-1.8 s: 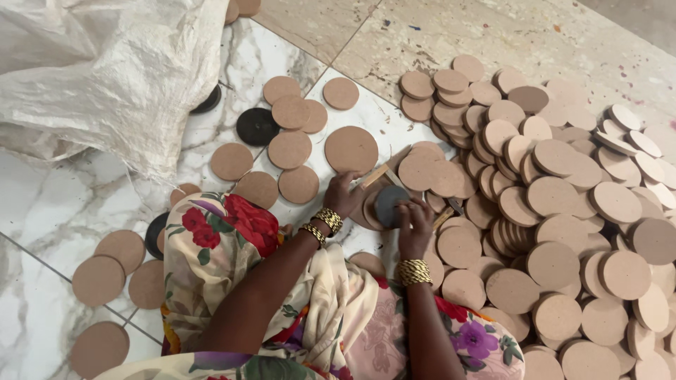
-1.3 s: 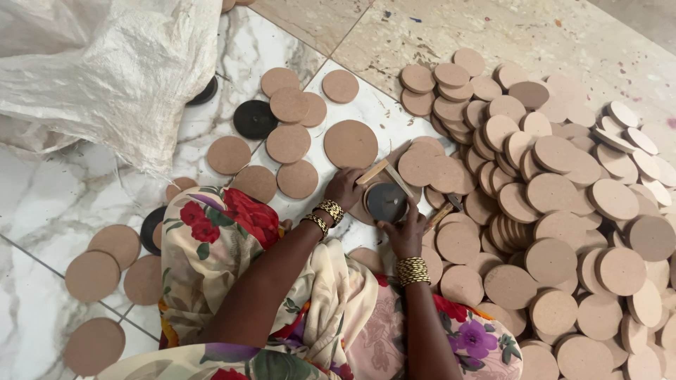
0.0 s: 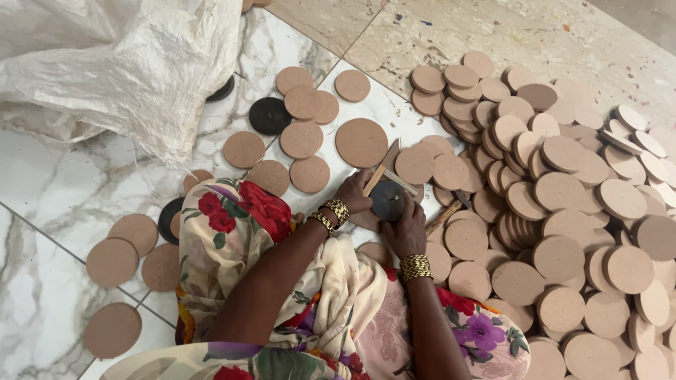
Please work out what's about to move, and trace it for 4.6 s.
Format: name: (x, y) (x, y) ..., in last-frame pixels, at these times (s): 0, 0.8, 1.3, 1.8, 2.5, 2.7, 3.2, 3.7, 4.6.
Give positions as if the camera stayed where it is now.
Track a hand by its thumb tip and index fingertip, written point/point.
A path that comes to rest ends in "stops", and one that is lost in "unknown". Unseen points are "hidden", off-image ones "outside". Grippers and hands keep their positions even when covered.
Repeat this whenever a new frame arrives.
wooden-handled hammer: (446, 214) (446, 214) (446, 214) (446, 214) (443, 209) (449, 213) (436, 206) (428, 199) (422, 202)
wooden corner jig board: (383, 191) (395, 187) stops
left hand: (370, 199)/(375, 170) (394, 191)/(397, 180) (402, 192)/(396, 187) (401, 192)/(396, 187) (406, 191)/(400, 186) stops
right hand: (384, 224)/(407, 191) (382, 216)/(403, 192) (380, 216)/(402, 191) (438, 219)/(446, 220) (425, 210)/(425, 223) (442, 216)/(435, 220) (426, 223)/(427, 217) (427, 218)/(438, 199) (420, 227)/(431, 204)

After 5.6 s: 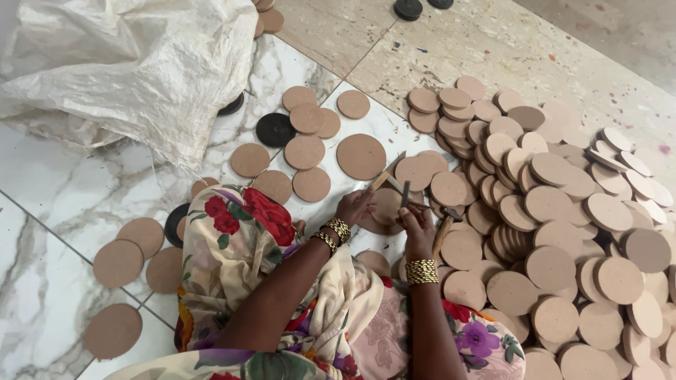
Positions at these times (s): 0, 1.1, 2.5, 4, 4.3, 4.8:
black disc template: (406, 194) (371, 249) (375, 237) (418, 221) (414, 223) (413, 222)
tan wooden disc: (387, 206) (398, 220) hidden hidden hidden hidden
tan wooden disc: (311, 184) (311, 184) (318, 181) (395, 224) stops
left hand: (375, 188)/(376, 195) (378, 193)/(376, 198) (336, 192)/(301, 156) (356, 170)/(356, 168) (381, 202)/(380, 198) (348, 175)/(339, 154)
right hand: (403, 212)/(410, 203) (403, 220)/(403, 222) (369, 253)/(378, 226) (408, 225)/(423, 218) (405, 230)/(420, 221) (402, 230)/(419, 220)

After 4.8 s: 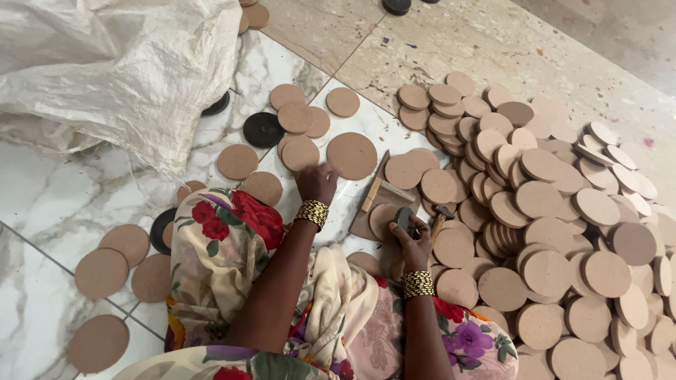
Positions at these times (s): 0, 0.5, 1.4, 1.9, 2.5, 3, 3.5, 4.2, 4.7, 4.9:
black disc template: (405, 220) (405, 221) (396, 218) (387, 215) (389, 209) (391, 206) (383, 211) stops
left hand: (339, 174)/(328, 153) (361, 195)/(360, 194) (370, 202)/(364, 187) (371, 206)/(371, 190) (368, 206)/(370, 192) (375, 205)/(371, 189) (368, 206)/(364, 193) (367, 204)/(365, 192) (365, 193)/(366, 179) (367, 193)/(370, 182)
right hand: (394, 227)/(410, 217) (395, 227)/(411, 217) (380, 230)/(403, 213) (376, 234)/(403, 208) (381, 231)/(404, 207) (411, 218)/(418, 191) (389, 227)/(403, 194) (372, 231)/(400, 198) (392, 220)/(417, 197) (408, 220)/(428, 207)

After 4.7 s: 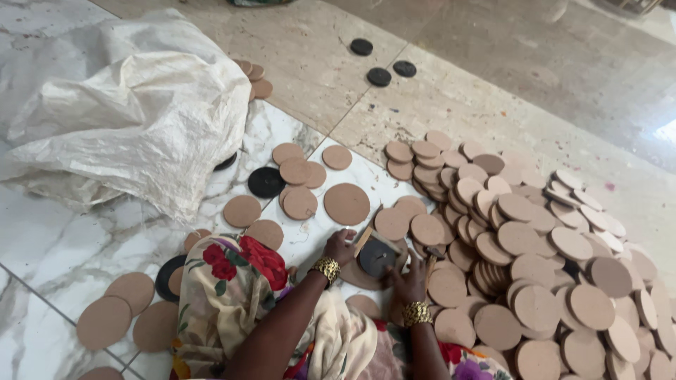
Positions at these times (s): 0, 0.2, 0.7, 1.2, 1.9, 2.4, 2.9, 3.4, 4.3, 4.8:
wooden-handled hammer: (430, 267) (430, 267) (430, 267) (430, 266) (430, 267) (408, 262) (397, 256) (424, 240) (455, 259) (449, 272)
wooden corner jig board: (374, 255) (374, 255) (373, 258) (378, 257) (378, 247) (379, 250) (379, 250) (379, 250) (379, 250) (374, 241)
left hand: (359, 240)/(359, 227) (360, 240)/(363, 230) (353, 247)/(360, 235) (371, 257)/(374, 241) (376, 274)/(370, 228) (388, 252)/(386, 244) (389, 250)/(385, 246) (389, 251)/(385, 247) (373, 234)/(373, 221) (360, 233)/(357, 228)
right hand: (386, 266)/(408, 243) (401, 265)/(419, 252) (390, 273)/(399, 256) (417, 277)/(434, 268) (426, 273)/(422, 276) (410, 289)/(418, 276) (401, 285)/(408, 269) (421, 279)/(431, 262) (450, 273)/(460, 264) (364, 265)/(381, 244)

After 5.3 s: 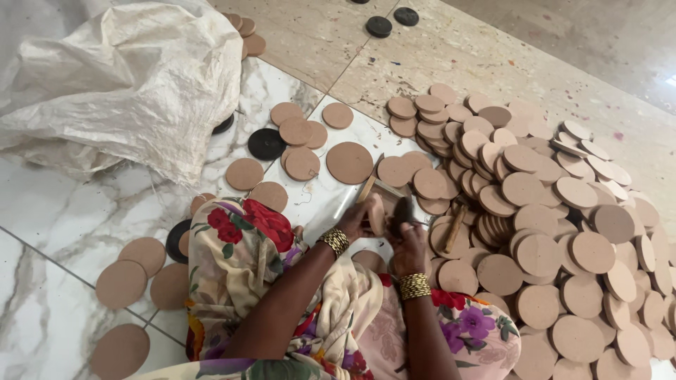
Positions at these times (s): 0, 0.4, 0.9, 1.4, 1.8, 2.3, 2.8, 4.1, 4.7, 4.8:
black disc template: (402, 213) (382, 234) (382, 234) (378, 234) (379, 236) (378, 235) (386, 233) (412, 221) stops
tan wooden disc: (376, 214) (363, 211) (428, 208) (556, 248) stops
tan wooden disc: (302, 164) (302, 164) (302, 164) (302, 164) (302, 164) (302, 164) (302, 166) (379, 211) stops
left hand: (376, 195)/(387, 203) (354, 184)/(375, 194) (364, 193)/(363, 199) (360, 202)/(356, 199) (334, 185)/(325, 185) (337, 185)/(335, 174) (321, 181)/(296, 145) (337, 187)/(333, 186) (337, 201)/(332, 198) (321, 187)/(319, 170)
right hand: (406, 227)/(406, 217) (398, 226)/(408, 212) (442, 220)/(440, 221) (373, 245)/(386, 222) (379, 242)/(383, 226) (367, 256)/(381, 223) (376, 249)/(391, 227) (402, 228)/(417, 220) stops

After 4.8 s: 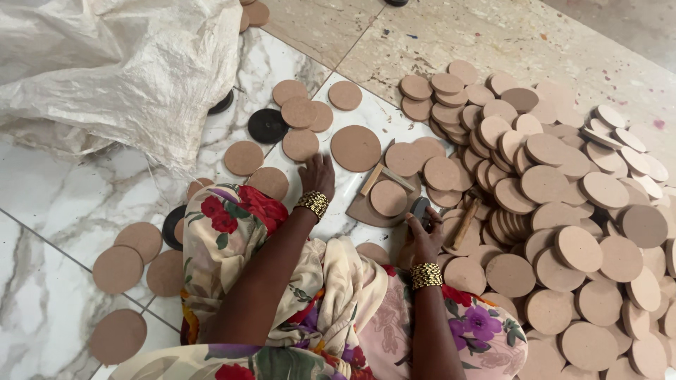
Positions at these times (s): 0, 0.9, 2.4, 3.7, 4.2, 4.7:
black disc template: (420, 210) (387, 201) (387, 199) (386, 196) (385, 196) (389, 204)
left hand: (328, 170)/(326, 152) (364, 195)/(367, 170) (368, 200)/(379, 178) (343, 167)/(345, 157) (369, 171)/(364, 155) (398, 193)/(395, 188)
right hand: (410, 217)/(426, 209) (376, 217)/(402, 191) (404, 217)/(416, 201) (377, 219)/(406, 196) stops

